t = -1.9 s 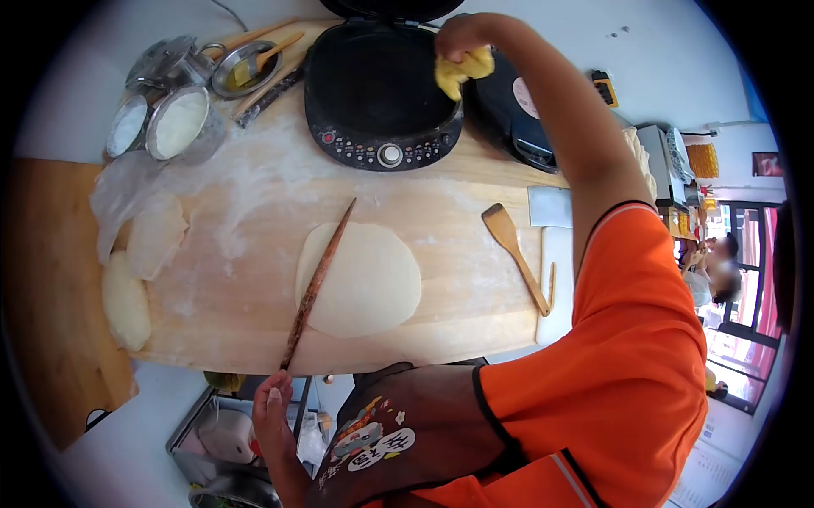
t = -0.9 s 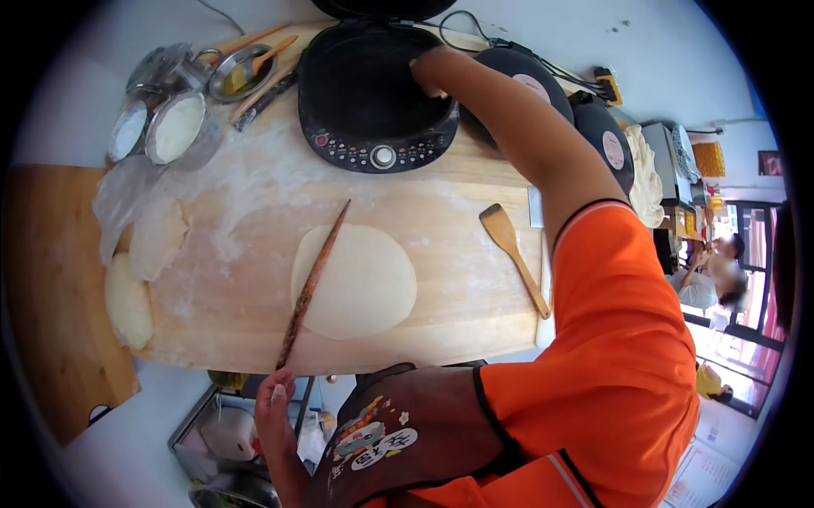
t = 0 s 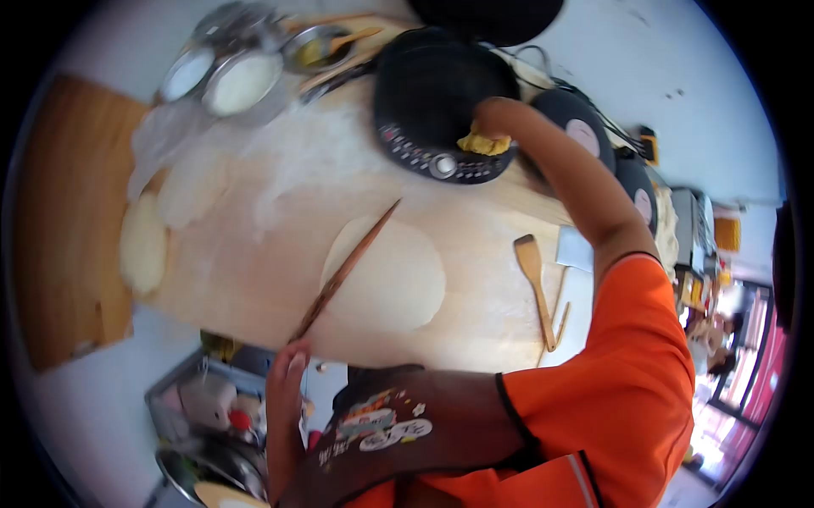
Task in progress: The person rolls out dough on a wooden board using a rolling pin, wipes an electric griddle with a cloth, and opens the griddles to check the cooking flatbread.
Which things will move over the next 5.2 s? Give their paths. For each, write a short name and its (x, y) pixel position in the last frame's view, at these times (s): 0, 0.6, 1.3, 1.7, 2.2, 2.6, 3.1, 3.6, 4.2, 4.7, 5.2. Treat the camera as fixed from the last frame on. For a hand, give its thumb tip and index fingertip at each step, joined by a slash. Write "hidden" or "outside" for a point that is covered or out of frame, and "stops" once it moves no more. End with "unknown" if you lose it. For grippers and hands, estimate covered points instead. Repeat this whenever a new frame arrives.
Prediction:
yellow cloth: (483, 142) (213, 365) hidden hidden hidden hidden hidden hidden hidden hidden hidden
wooden spatula: (537, 287) (537, 287) (537, 287) (539, 290) (598, 351) (649, 349) (678, 293) (683, 261) (680, 295) (680, 260) (674, 253)
black griddle lid with ribbed inside: (639, 199) (639, 199) (639, 199) (639, 199) (636, 210) (627, 198) (646, 123) (638, 115) (664, 209) (648, 120) (663, 133)
left hand: (300, 360)/(303, 348) (203, 379)/(205, 356) (136, 392)/(132, 389) (235, 359)/(226, 325) (650, 284)/(659, 274) (646, 265)/(649, 257) (710, 132)/(709, 124) (702, 115)/(700, 107) (683, 249)/(691, 245) (700, 106)/(702, 102) (675, 181)/(683, 176)
right hand: (487, 131)/(485, 128) (243, 365)/(221, 352) (413, 375)/(408, 359) (548, 331)/(553, 321) (592, 379)/(587, 369) (627, 380)/(635, 369) (672, 324)/(675, 310) (687, 287)/(687, 274) (671, 328)/(676, 314) (687, 282)/(683, 277) (686, 270)/(683, 264)

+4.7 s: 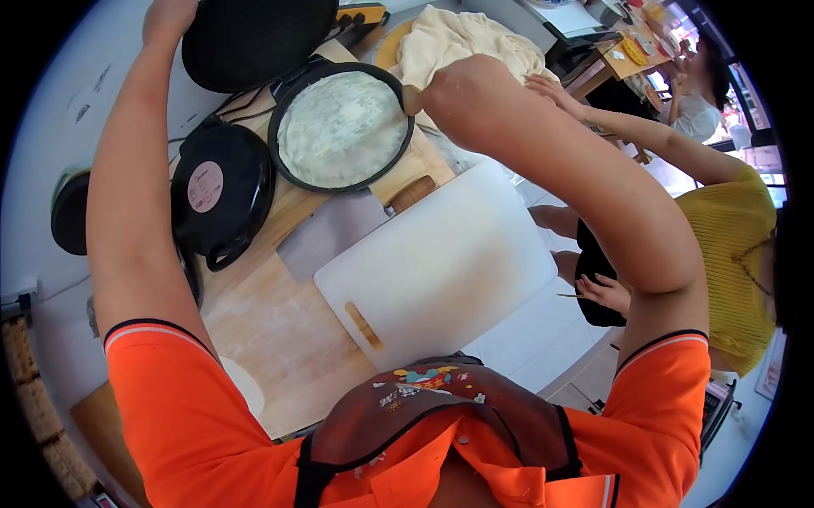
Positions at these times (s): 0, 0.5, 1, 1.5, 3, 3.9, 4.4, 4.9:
wooden spatula: (415, 99) (427, 90) (423, 109) (445, 142) (375, 154) (152, 269) (149, 269) (165, 255)
herb-filled flatbread: (343, 130) (343, 130) (335, 133) (335, 134) (326, 124) (117, 237) (146, 273) (155, 271)
left hand: outside (289, 51)/(294, 28) (354, 137)/(362, 121) (350, 135)/(350, 111) (367, 94)/(331, 94) (103, 255)/(112, 239) (137, 295)/(133, 270) (165, 304)/(161, 288)
right hand: (460, 111)/(449, 110) (467, 85)/(454, 82) (465, 85)/(457, 84) (498, 161)/(482, 143) (378, 153)/(373, 161) (151, 293)/(152, 287) (175, 292)/(161, 272) (191, 287)/(177, 264)

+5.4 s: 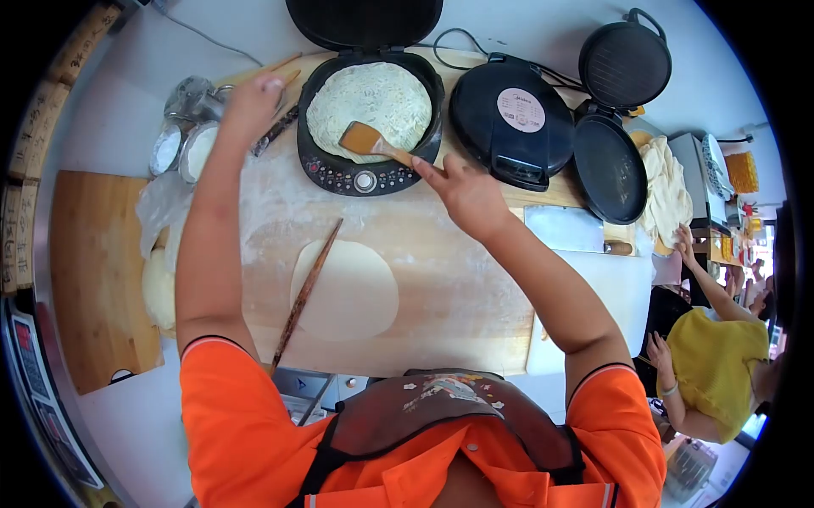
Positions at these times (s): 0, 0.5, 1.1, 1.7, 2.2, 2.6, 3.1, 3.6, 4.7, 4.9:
tapered wooden rolling pin: (305, 292) (305, 292) (305, 292) (305, 292) (305, 292) (305, 293) (381, 264) (369, 271) (344, 304) (337, 344)
round dough sheet: (346, 290) (346, 290) (346, 290) (346, 290) (346, 290) (346, 290) (345, 286) (343, 276) (343, 287) (333, 317)
wooden spatula: (390, 151) (424, 187) (474, 273) (483, 259) (488, 266) stops
green griddle lid with black inside: (364, 17) (364, 17) (362, 9) (368, 129) (368, 129) (368, 129) (368, 129) (368, 129) hidden hidden
left hand: (276, 83)/(279, 79) outside outside (320, 214)/(318, 188) (307, 421)/(277, 421) (284, 379)/(272, 366) (335, 334)/(323, 308) (306, 317)/(299, 320) (327, 264)/(320, 238) (340, 345)/(342, 318)
right hand: (449, 185)/(417, 159) (484, 242)/(466, 209) (502, 330)/(506, 305) (506, 312)/(502, 290) (414, 394)/(418, 385) (295, 373)/(299, 377) (398, 361)/(401, 351) (438, 337)/(428, 322) (414, 357)/(395, 338) (397, 400)/(387, 375)

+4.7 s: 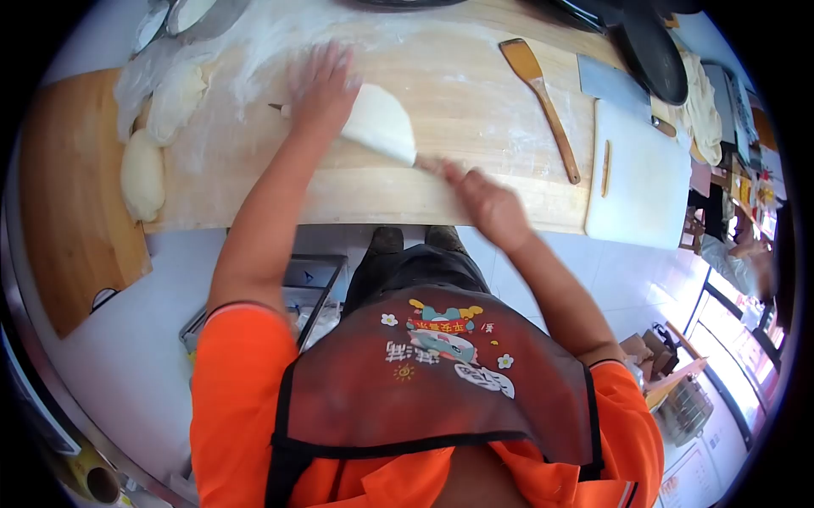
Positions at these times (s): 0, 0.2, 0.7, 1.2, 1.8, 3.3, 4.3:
tapered wooden rolling pin: (369, 146) (360, 193) (390, 154) (429, 142) (406, 138) (421, 183) (455, 172)
round dough sheet: (369, 123) (358, 154) (422, 115) (425, 108) (408, 109) (408, 117) (457, 100)
left hand: (356, 82)/(347, 53) (371, 183)/(377, 142) (399, 146)/(386, 112) (415, 83)/(403, 63) (394, 84)/(397, 53) (395, 192)/(411, 153) (517, 155)/(531, 120)
right hand: (471, 192)/(450, 162) (443, 258)/(430, 223) (423, 248)/(432, 213) (514, 215)/(503, 184) (489, 210)/(476, 174) (520, 248)/(503, 223) (475, 276)/(479, 242)

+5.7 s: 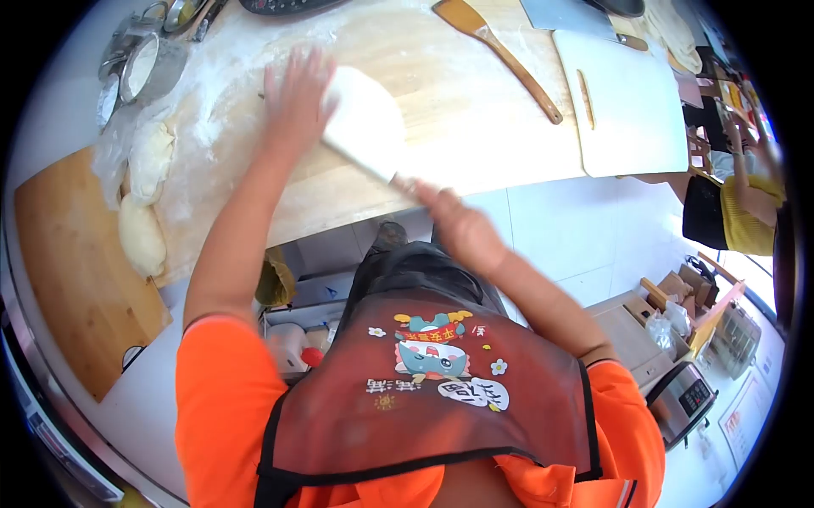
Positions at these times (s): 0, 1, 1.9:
tapered wooden rolling pin: (359, 160) (360, 153) (386, 137)
left hand: (333, 95)/(336, 59) (326, 115)/(318, 71) (311, 179)/(302, 184)
right hand: (444, 219)/(422, 185) (456, 221)/(433, 188) (493, 196)/(475, 168)

